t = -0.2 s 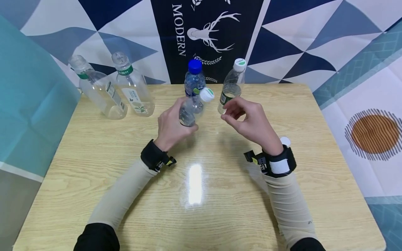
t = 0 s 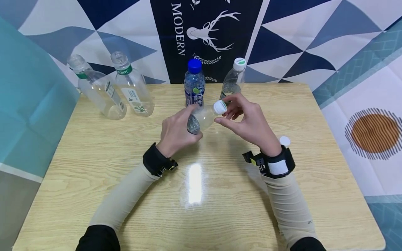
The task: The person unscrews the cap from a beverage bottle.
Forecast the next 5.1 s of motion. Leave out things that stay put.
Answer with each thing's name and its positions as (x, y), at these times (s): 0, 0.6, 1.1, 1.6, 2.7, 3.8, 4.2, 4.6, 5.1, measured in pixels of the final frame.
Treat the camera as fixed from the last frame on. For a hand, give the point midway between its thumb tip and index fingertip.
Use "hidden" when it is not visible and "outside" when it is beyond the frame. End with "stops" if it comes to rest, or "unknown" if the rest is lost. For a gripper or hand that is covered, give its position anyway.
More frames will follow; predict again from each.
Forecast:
white bottle cap with green logo: (220, 107) (229, 117) (228, 116) (229, 115) (227, 114) (226, 113) stops
left hand: (206, 120) (207, 121) (206, 121) (210, 128) (208, 126) (207, 125) (206, 123) stops
right hand: (227, 111) (240, 114) (239, 115) (236, 117) (235, 115) (231, 111) (233, 109) stops

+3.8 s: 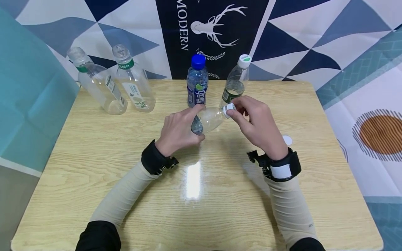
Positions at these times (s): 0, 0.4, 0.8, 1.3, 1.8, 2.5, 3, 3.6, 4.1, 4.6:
small clear water bottle with green label: (198, 123) (197, 123) (196, 122) (197, 122) (197, 122) (198, 123) (198, 123) (198, 122) (198, 121) (194, 116)
white bottle cap with green logo: (231, 110) (230, 111) (229, 109) (229, 109) (229, 109) (236, 110) (273, 131) (277, 151) (280, 150) hidden
left hand: (210, 122) (209, 121) (208, 120) (208, 120) (207, 120) (209, 121) (209, 121) (209, 120) (209, 119) (203, 114)
right hand: (235, 109) (238, 107) (236, 107) (236, 105) (237, 107) (244, 110) (279, 131) (284, 156) (281, 148) (244, 121)

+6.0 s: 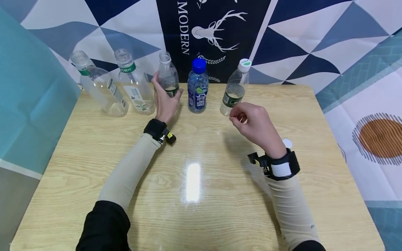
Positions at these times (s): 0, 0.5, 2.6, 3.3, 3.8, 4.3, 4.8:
blue-labeled drink bottle: (198, 90) (198, 90) (204, 87) (199, 119) (194, 128) stops
blue bottle cap: (199, 65) (199, 65) (216, 69) (220, 106) (226, 123) stops
left hand: (178, 80) (175, 86) (214, 84) (211, 117) (210, 125) stops

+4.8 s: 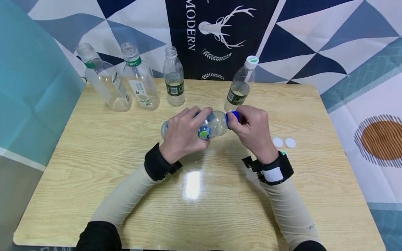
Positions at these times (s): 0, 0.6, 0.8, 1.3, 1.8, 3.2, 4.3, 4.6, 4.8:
right hand: (240, 120) (242, 119) (241, 119) (235, 116) (237, 114) (238, 112) (238, 109) (236, 111) (237, 114)

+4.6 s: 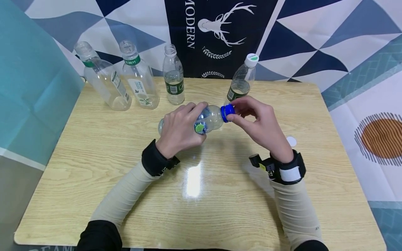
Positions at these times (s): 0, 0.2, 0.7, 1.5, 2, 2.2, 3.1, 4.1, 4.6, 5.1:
blue-labeled drink bottle: (195, 121) (196, 122) (198, 121) (202, 123) (201, 121) (200, 120) (192, 111) (208, 81) stops
blue bottle cap: (229, 112) (230, 113) (254, 117) (299, 153) (296, 152) stops
left hand: (211, 120) (211, 119) (212, 120) (214, 121) (213, 121) (212, 120) (204, 110) (220, 72) (217, 75) (213, 75)
right hand: (236, 110) (237, 114) (260, 120) (305, 157) (305, 157) (300, 147) (237, 118) (247, 118) stops

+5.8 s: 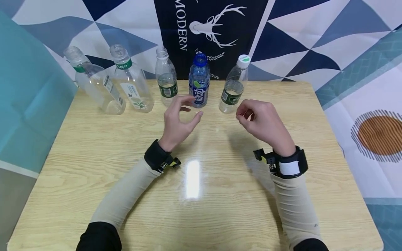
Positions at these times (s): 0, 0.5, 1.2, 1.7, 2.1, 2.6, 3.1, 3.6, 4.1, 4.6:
small clear water bottle with green label: (233, 89) (233, 89) (237, 81) (235, 93) (215, 108) (194, 126) (193, 126) (196, 129) (195, 127) (192, 125)
white bottle cap with green logo: (244, 61) (244, 61) (246, 59) (255, 73) (240, 92) (226, 116) (230, 118) (229, 119) (229, 117) (227, 115)
left hand: (205, 105) (237, 89) (248, 77) (247, 95) (227, 112) (206, 122) (204, 121) (209, 128) (207, 124) (205, 122)
right hand: (248, 115) (272, 107) (274, 106) (268, 103) (260, 94) (234, 110) (241, 117) (239, 118) (241, 117) (238, 116)

